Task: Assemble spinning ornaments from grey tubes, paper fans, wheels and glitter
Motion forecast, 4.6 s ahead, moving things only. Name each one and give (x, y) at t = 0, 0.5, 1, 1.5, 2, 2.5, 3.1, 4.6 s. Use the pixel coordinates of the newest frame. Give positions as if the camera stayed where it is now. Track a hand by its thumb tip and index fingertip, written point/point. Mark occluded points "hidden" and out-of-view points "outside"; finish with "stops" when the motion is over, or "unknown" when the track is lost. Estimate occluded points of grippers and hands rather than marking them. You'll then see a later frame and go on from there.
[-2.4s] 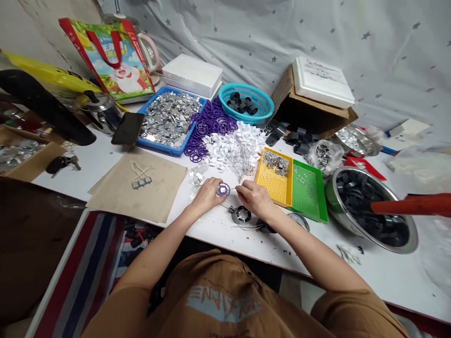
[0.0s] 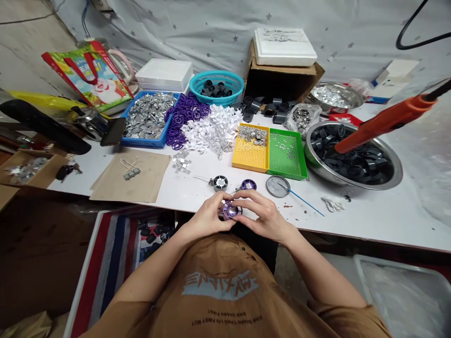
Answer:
purple plastic wheel: (231, 210) (233, 210) (236, 209) (238, 202) (238, 192) (239, 182) hidden hidden
left hand: (233, 220)/(234, 203) (235, 219)/(237, 204) (239, 218)/(241, 204) (220, 201)/(223, 199) (217, 193)/(220, 195) (214, 184)/(214, 175) (214, 186)/(211, 178) (207, 182)/(210, 180)
right hand: (237, 216)/(231, 206) (240, 208)/(240, 208) (232, 218)/(237, 200) (233, 205)/(223, 193) (225, 195)/(221, 192) (229, 181)/(227, 181) (222, 172)/(223, 175) (215, 180)/(218, 182)

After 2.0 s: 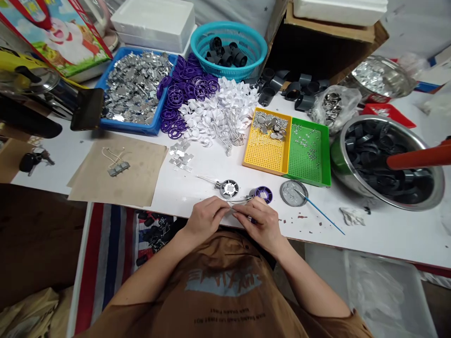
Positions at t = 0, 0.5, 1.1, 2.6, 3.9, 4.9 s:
purple plastic wheel: (256, 215) (259, 204) hidden hidden (225, 188) (228, 187)
left hand: (227, 208)/(230, 210) (223, 196)/(224, 184) (222, 194)/(219, 184) (212, 187)/(217, 186) (194, 190)/(205, 187) (226, 197)/(223, 179)
right hand: (238, 213)/(232, 208) (244, 197)/(241, 196) (234, 182)/(235, 185) (223, 186)/(226, 188) (227, 195)/(222, 178) (233, 193)/(225, 179)

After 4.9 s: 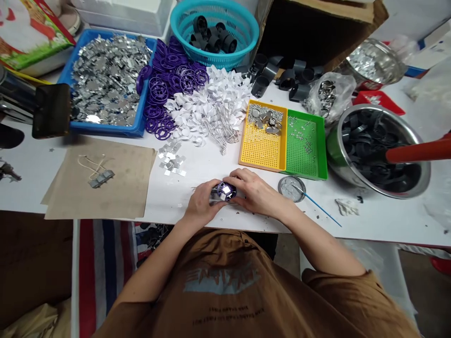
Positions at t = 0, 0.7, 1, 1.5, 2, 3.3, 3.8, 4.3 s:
left hand: (224, 200)/(220, 182) (225, 199)/(226, 183) (225, 200)/(226, 182) (227, 200)/(226, 182) (227, 199)/(225, 183) (201, 193)/(204, 196) (221, 199)/(220, 187) (230, 201)/(228, 180)
right hand: (231, 198)/(223, 182) (230, 201)/(226, 183) (229, 201)/(227, 184) (230, 200)/(228, 184) (227, 201)/(225, 185) (223, 202)/(223, 183) (233, 195)/(228, 181) unknown

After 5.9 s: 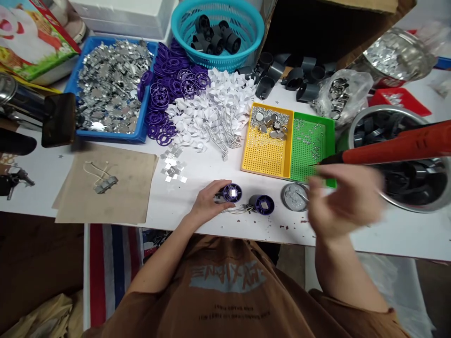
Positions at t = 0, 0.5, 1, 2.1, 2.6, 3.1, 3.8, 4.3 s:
orange electric screwdriver: (398, 147) (398, 147) (398, 147) (398, 147) (398, 147) outside (394, 168) (333, 102)
left hand: (234, 204)/(232, 183) (234, 203)/(232, 183) (233, 201)/(231, 184) (234, 201)/(230, 184) (234, 202)/(228, 184) (232, 204)/(231, 184) (225, 197)/(230, 184) (234, 206)/(238, 179)
right hand: (302, 176)/(316, 163) (232, 197)/(230, 187) (232, 197)/(233, 190) (232, 197)/(233, 190) (231, 197)/(231, 192) outside (320, 172)/(352, 147) (283, 115)/(295, 109)

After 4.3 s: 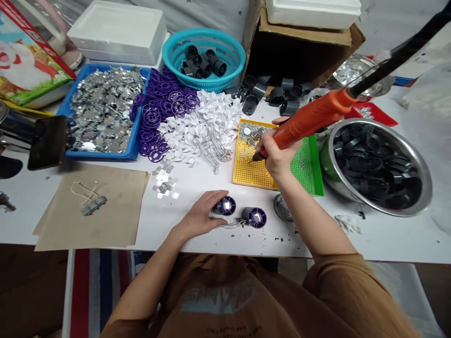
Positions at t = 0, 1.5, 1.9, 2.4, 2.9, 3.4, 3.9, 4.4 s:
grey tube with white paper fan: (225, 207) (233, 199) stops
purple plastic wheel: (226, 205) (235, 198) stops
orange electric screwdriver: (308, 120) (325, 169) (294, 165) (335, 118) (284, 122) (363, 140) (311, 178) (310, 159)
left hand: (227, 220)/(230, 193) (240, 209)/(235, 190) stops
right hand: (265, 133)/(276, 127) (249, 176)/(258, 169) (237, 177)/(246, 174) (260, 144)/(266, 127) (248, 131)/(255, 125) (273, 155)/(293, 134) (250, 190)/(258, 185) unknown

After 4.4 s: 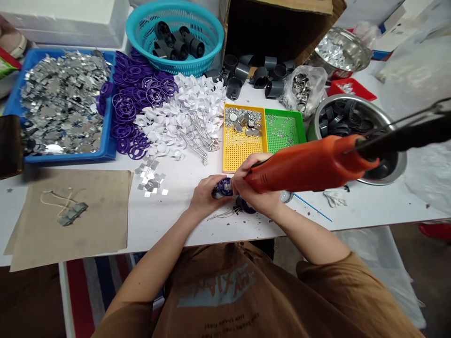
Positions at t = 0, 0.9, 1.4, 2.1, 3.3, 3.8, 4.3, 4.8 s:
grey tube with white paper fan: (223, 189) (207, 183) stops
grey tube ornament with purple top: (246, 206) (248, 205) (241, 189) stops
purple plastic wheel: (225, 187) (207, 181) stops
orange electric screwdriver: (301, 137) (299, 107) (279, 97) (378, 87) (310, 145) (296, 129) (382, 173) (322, 100)
left hand: (232, 196)/(227, 179) (260, 221)/(247, 195) (245, 198)/(243, 178) (247, 197)/(241, 180) (248, 198)/(242, 183) (250, 198)/(240, 181) (247, 194)/(238, 179) (251, 199)/(243, 180)

